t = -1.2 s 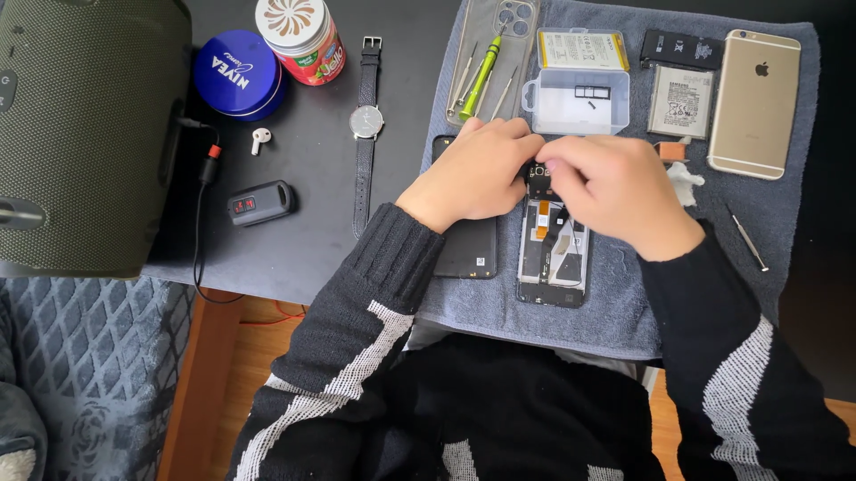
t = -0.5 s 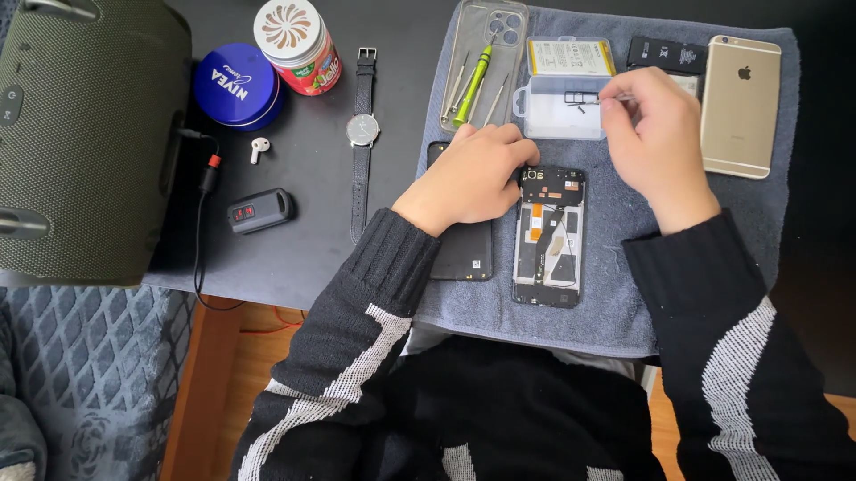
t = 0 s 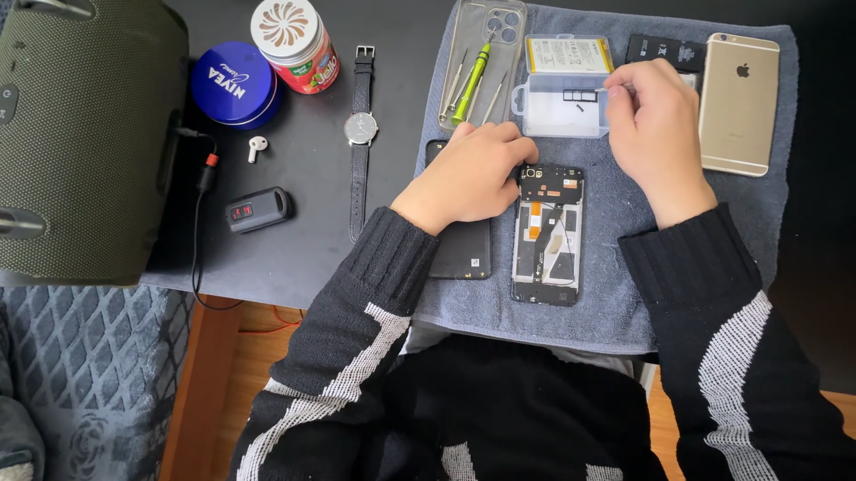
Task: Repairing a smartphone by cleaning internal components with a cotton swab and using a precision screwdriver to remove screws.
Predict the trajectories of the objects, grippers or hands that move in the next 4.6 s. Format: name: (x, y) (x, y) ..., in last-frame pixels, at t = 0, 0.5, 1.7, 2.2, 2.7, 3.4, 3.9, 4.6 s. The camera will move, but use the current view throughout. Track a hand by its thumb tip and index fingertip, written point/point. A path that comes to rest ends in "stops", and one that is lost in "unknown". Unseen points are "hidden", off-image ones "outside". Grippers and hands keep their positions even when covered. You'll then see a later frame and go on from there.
small silver precision screwdriver: (609, 88) (616, 87) (603, 190) (600, 193) (591, 195) hidden hidden hidden
right hand: (622, 89)/(609, 86) (628, 88)/(613, 87) (603, 188)/(595, 196) (598, 190)/(592, 198) (598, 193)/(589, 201) (561, 173)/(557, 184) (559, 169)/(556, 182) (566, 168)/(562, 181)

